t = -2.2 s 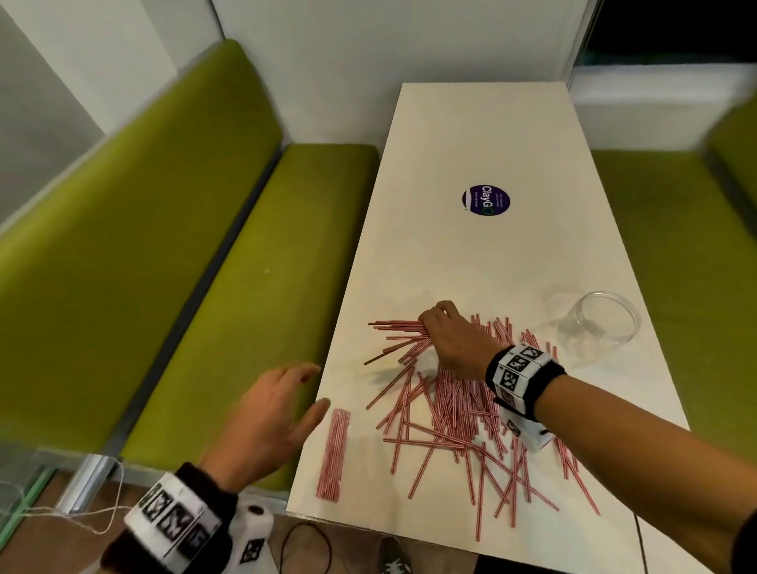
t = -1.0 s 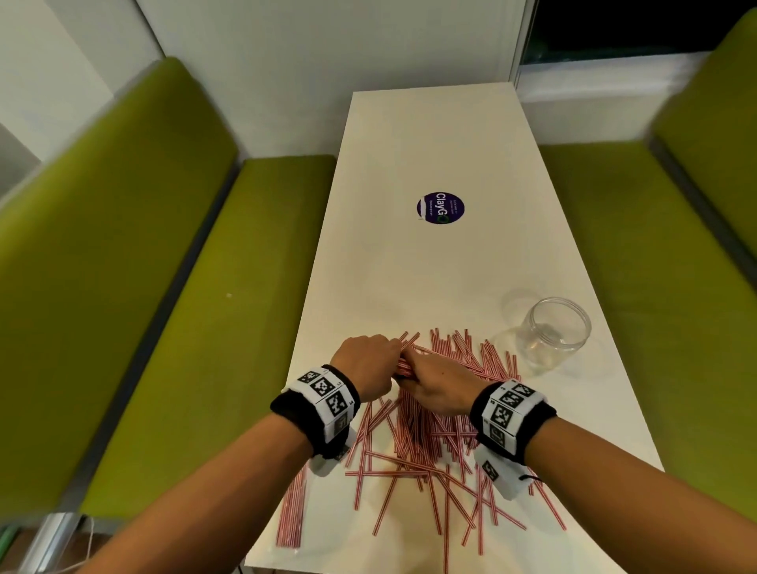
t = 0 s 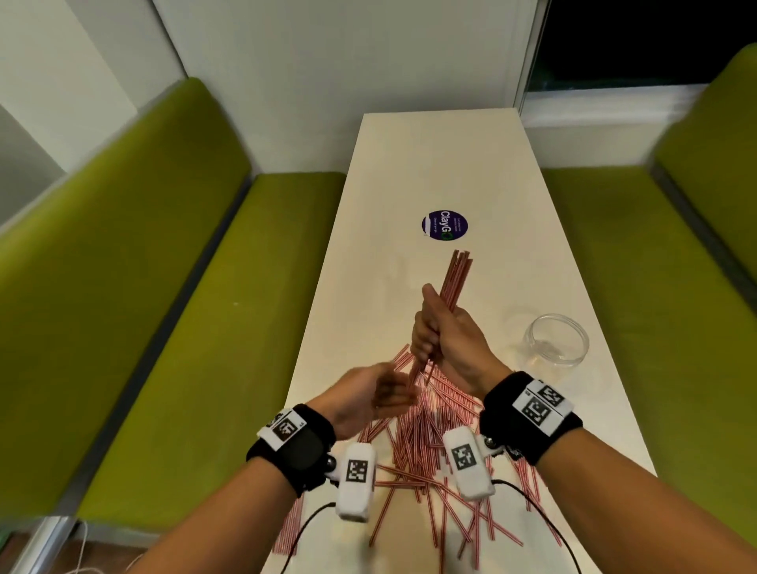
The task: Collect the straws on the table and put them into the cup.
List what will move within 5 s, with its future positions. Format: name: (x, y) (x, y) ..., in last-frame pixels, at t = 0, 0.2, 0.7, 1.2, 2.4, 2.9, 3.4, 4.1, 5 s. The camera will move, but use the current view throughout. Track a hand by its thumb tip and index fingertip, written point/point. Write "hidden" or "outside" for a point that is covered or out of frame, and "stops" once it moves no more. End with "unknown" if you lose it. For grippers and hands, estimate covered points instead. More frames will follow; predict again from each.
bunch of red striped straws: (441, 314) (435, 317) (438, 334) (535, 294) (553, 342) stops
bunch of red striped straws: hidden hidden hidden hidden (450, 400) (439, 398) (442, 385) (458, 361) (449, 331)
left hand: (394, 364)/(415, 385) (409, 364)/(431, 372) (430, 353)/(447, 354) (440, 341)/(457, 353) (360, 541)/(370, 544) (341, 565)/(354, 564) (352, 512)/(363, 514) (390, 433)/(396, 435) (433, 337)/(434, 339)
right hand: (423, 288)/(443, 330) (416, 296)/(425, 340) (420, 302)/(425, 328) (530, 251)/(541, 289) (389, 427)/(461, 384) (407, 429)/(461, 380) (421, 400)/(445, 395) (456, 364)/(460, 365) (455, 336)/(453, 348)

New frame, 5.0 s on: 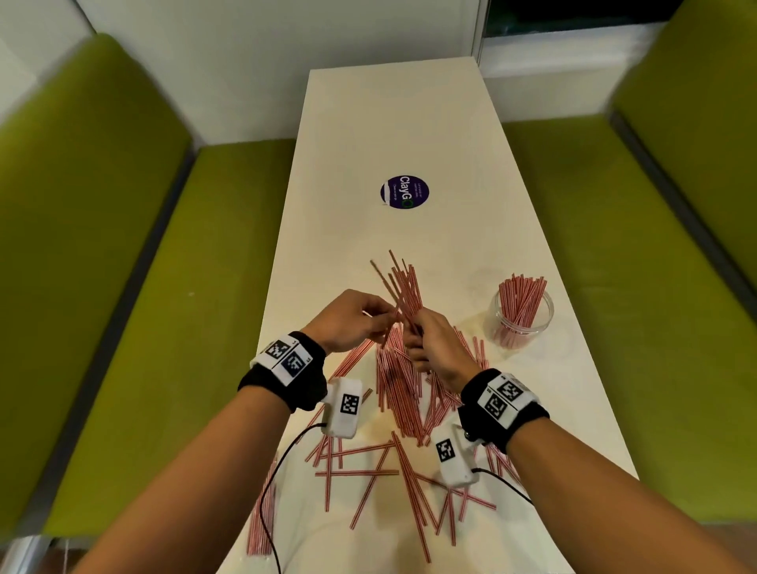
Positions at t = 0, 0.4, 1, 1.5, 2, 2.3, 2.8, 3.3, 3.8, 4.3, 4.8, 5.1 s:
bunch of red striped straws: (410, 310) (407, 312) (404, 291) (392, 307) (392, 310) (386, 323) (392, 330) (403, 336) (407, 349) (393, 355) (398, 331) (398, 330)
left hand: (394, 318)/(396, 320) (395, 330)/(399, 324) (377, 353)/(396, 381) (388, 358)/(406, 367) (388, 361)/(410, 364) (384, 355)/(406, 356) (388, 363)/(403, 357) (356, 287)/(371, 276) (359, 277)/(369, 274) (382, 307)/(399, 265) (370, 346)/(395, 369) (376, 348)/(399, 353)
right hand: (417, 315)/(415, 329) (386, 301)/(388, 325) (407, 258)/(403, 302) (367, 275)/(387, 319) (372, 275)/(367, 319) (358, 290)/(370, 332) (366, 294)/(366, 314) (370, 307)/(379, 343) (368, 339)/(394, 348) (358, 326)/(370, 360) (372, 288)/(397, 335) (372, 297)/(377, 334)

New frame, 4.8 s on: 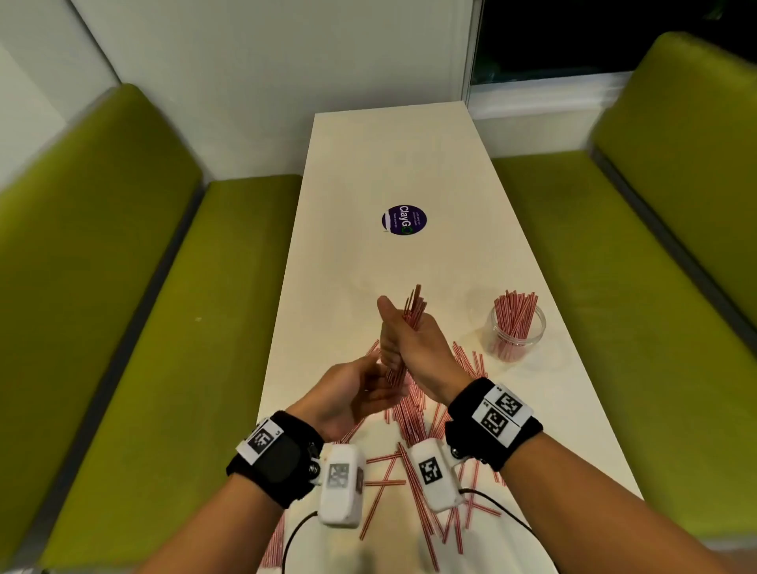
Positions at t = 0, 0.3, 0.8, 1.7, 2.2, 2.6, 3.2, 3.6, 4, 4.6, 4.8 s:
bunch of red striped straws: (405, 337) (404, 339) (502, 322) hidden hidden hidden hidden hidden hidden hidden hidden
bunch of red striped straws: hidden hidden (403, 391) (403, 391) hidden hidden hidden hidden hidden hidden (404, 374)
left hand: (378, 356)/(401, 376) (383, 358)/(405, 362) (351, 438)/(363, 448) unknown
right hand: (380, 300)/(403, 341) (380, 307)/(386, 341) (498, 275)/(489, 324) unknown

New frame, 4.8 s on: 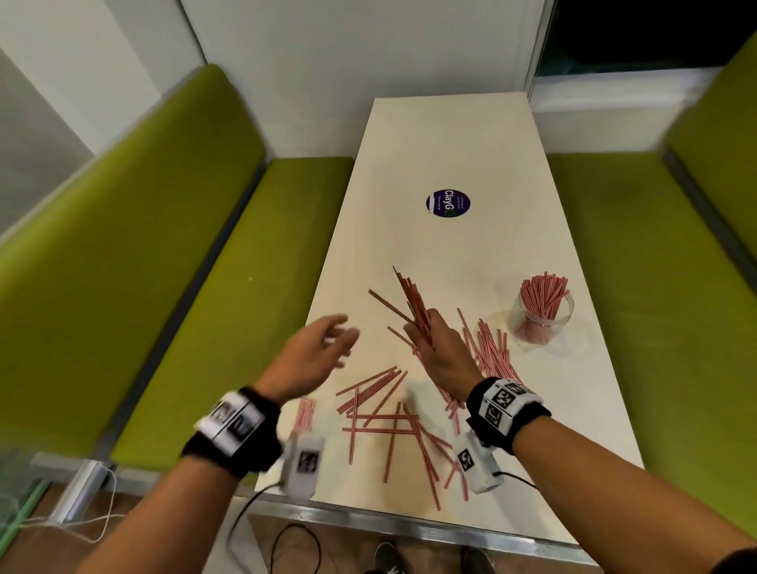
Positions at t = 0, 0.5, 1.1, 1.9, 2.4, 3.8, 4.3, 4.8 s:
bunch of red striped straws: (427, 331) (447, 342) (472, 294) (450, 303) (455, 307) (473, 332) (538, 313) hidden
left hand: (355, 334)/(350, 319) (422, 287)/(410, 263) (415, 343)/(429, 361) (436, 346)/(454, 346) (443, 343)/(460, 343) (459, 354)/(476, 356) (446, 340)/(464, 345) unknown
right hand: (408, 323)/(412, 328) (416, 329)/(433, 352) (456, 258)/(468, 299) (429, 279)/(443, 313) (431, 282)/(436, 299) (484, 259)/(483, 310) (562, 245)/(545, 299) unknown

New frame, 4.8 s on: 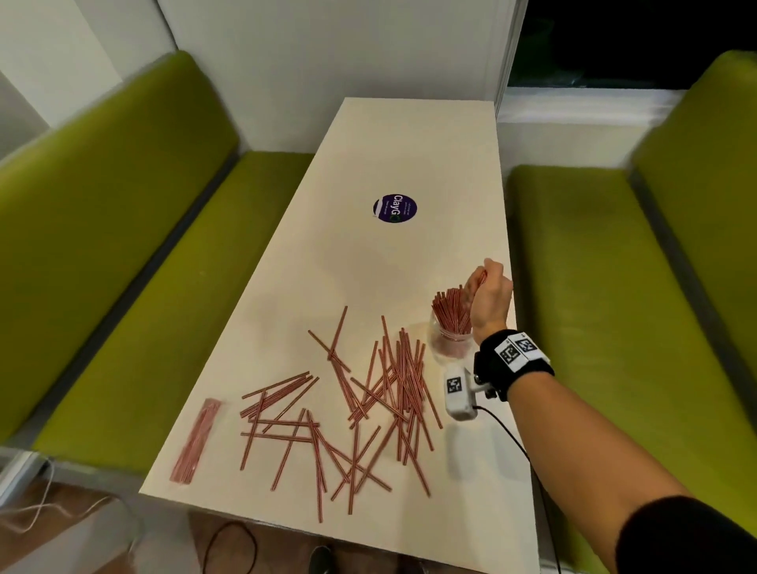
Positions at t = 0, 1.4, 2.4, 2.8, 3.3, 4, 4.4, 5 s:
bunch of red striped straws: (406, 381) (406, 381) hidden hidden hidden (355, 321) (357, 315) (351, 322)

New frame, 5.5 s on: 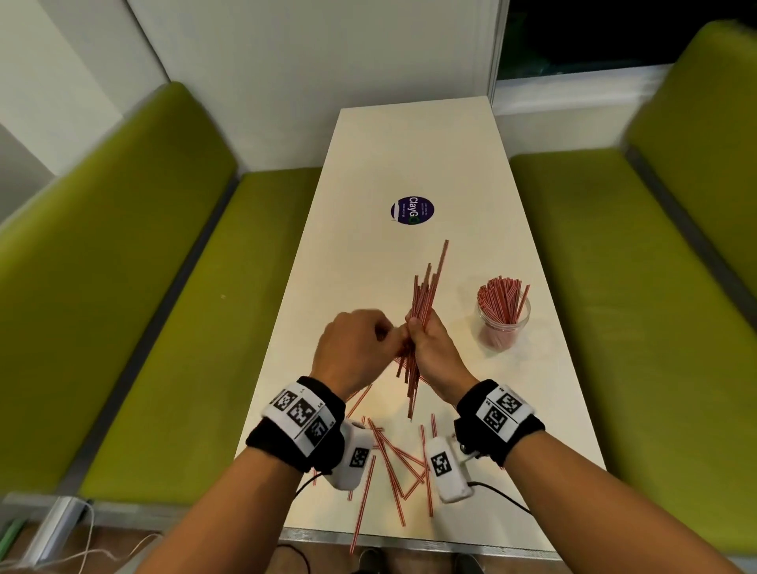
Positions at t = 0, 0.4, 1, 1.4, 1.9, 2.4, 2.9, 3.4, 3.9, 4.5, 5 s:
bunch of red striped straws: (418, 329) (405, 343) (410, 350) (417, 334) (437, 323) (412, 331) (415, 312) (404, 318) (403, 330) (410, 344) (405, 350)
single red striped straw: hidden hidden hidden (403, 385) (368, 381) (408, 332) hidden hidden hidden hidden hidden
left hand: (398, 322)/(393, 333) (398, 262)/(396, 268) (399, 300)/(399, 298) (374, 316)/(376, 294) (373, 393)/(375, 389) (417, 346)/(400, 357) (386, 369)/(414, 392) (394, 359)/(414, 356) (395, 359)/(416, 353) (400, 369)/(420, 366) (402, 365)/(410, 361)
right hand: (412, 317)/(403, 323) (395, 338)/(389, 344) (394, 305)/(397, 339) (409, 294)/(409, 325) (438, 280)/(432, 307) (410, 282)/(399, 314) (413, 284)/(407, 305) (388, 306)/(385, 304) (391, 292)/(387, 314) (418, 289)/(421, 324) (404, 284)/(399, 335)

